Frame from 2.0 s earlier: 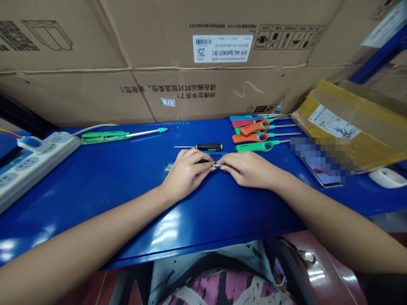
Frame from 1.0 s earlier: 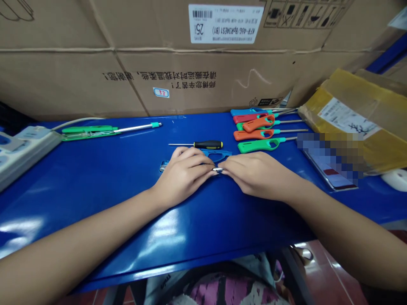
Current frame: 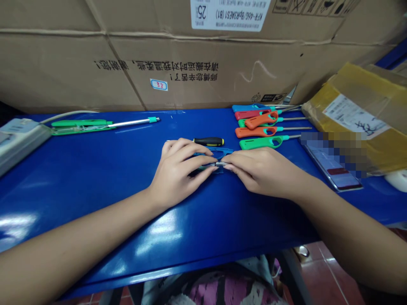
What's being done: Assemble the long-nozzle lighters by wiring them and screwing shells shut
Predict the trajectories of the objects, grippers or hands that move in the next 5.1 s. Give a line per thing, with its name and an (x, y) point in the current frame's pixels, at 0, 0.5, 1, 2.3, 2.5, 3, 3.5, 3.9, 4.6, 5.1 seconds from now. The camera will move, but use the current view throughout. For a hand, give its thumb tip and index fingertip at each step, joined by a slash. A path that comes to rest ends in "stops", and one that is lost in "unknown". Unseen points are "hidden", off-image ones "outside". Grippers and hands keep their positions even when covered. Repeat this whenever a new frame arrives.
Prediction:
left hand: (215, 167)/(215, 162) (215, 168)/(216, 166) (216, 169)/(216, 168) (214, 168)/(215, 167) (215, 167)/(216, 166) (215, 167)/(215, 165) (208, 163)/(209, 167) (209, 163)/(210, 167) (209, 162)/(208, 168) (210, 171)/(210, 175)
right hand: (230, 167)/(225, 168) (229, 167)/(225, 168) (230, 167)/(225, 168) (224, 167)/(219, 167) (226, 168)/(220, 167) (226, 166)/(220, 167) (225, 164)/(219, 166) (224, 166)/(219, 167) (222, 167)/(216, 168) (223, 168)/(220, 170)

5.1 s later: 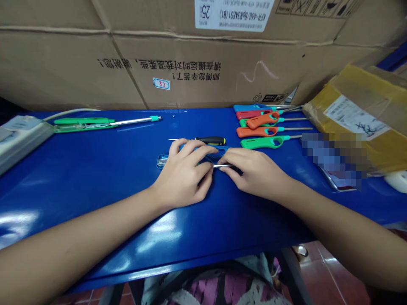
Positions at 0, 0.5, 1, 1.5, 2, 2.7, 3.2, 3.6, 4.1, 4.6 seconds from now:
left hand: (212, 169)/(212, 173) (213, 168)/(218, 164) stops
right hand: (224, 167)/(221, 168) (225, 161)/(221, 163) (225, 160)/(222, 162) (226, 162)/(222, 162) (227, 158)/(224, 161) (227, 160)/(224, 163) (226, 160)/(224, 163) (226, 160)/(224, 165) (223, 163)/(228, 164) (223, 165)/(222, 165)

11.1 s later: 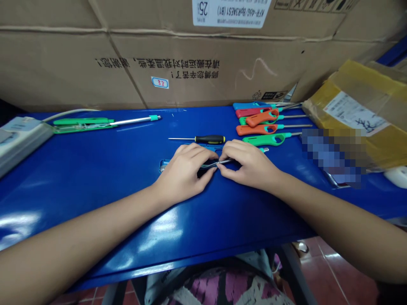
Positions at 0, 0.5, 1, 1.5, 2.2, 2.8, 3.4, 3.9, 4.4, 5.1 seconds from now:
right hand: (220, 164)/(225, 166) (219, 163)/(221, 168) (225, 162)/(219, 167) (225, 161)/(221, 166) (224, 161)/(219, 163) (225, 161)/(221, 161) (225, 160)/(220, 161) (224, 162)/(219, 163) (222, 162)/(214, 156) (224, 163)/(223, 166)

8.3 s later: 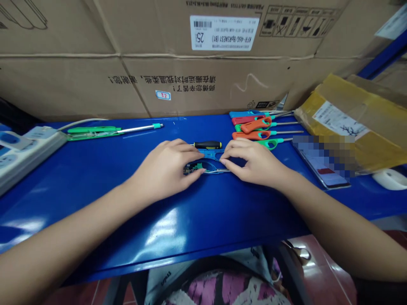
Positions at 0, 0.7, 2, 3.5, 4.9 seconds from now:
blue long-nozzle lighter body: (194, 169) (192, 170) (202, 173) (199, 177) (203, 178)
blue lighter shell cover: (207, 154) (207, 154) (203, 157) (201, 172) (204, 174)
left hand: (204, 171)/(206, 160) (183, 173)/(191, 168) (174, 165)/(185, 159) (191, 183)/(194, 171) (192, 186)/(201, 172)
right hand: (224, 161)/(222, 164) (221, 167)/(226, 167) (223, 155)/(229, 155) (217, 178)/(212, 166) (217, 181)/(215, 171)

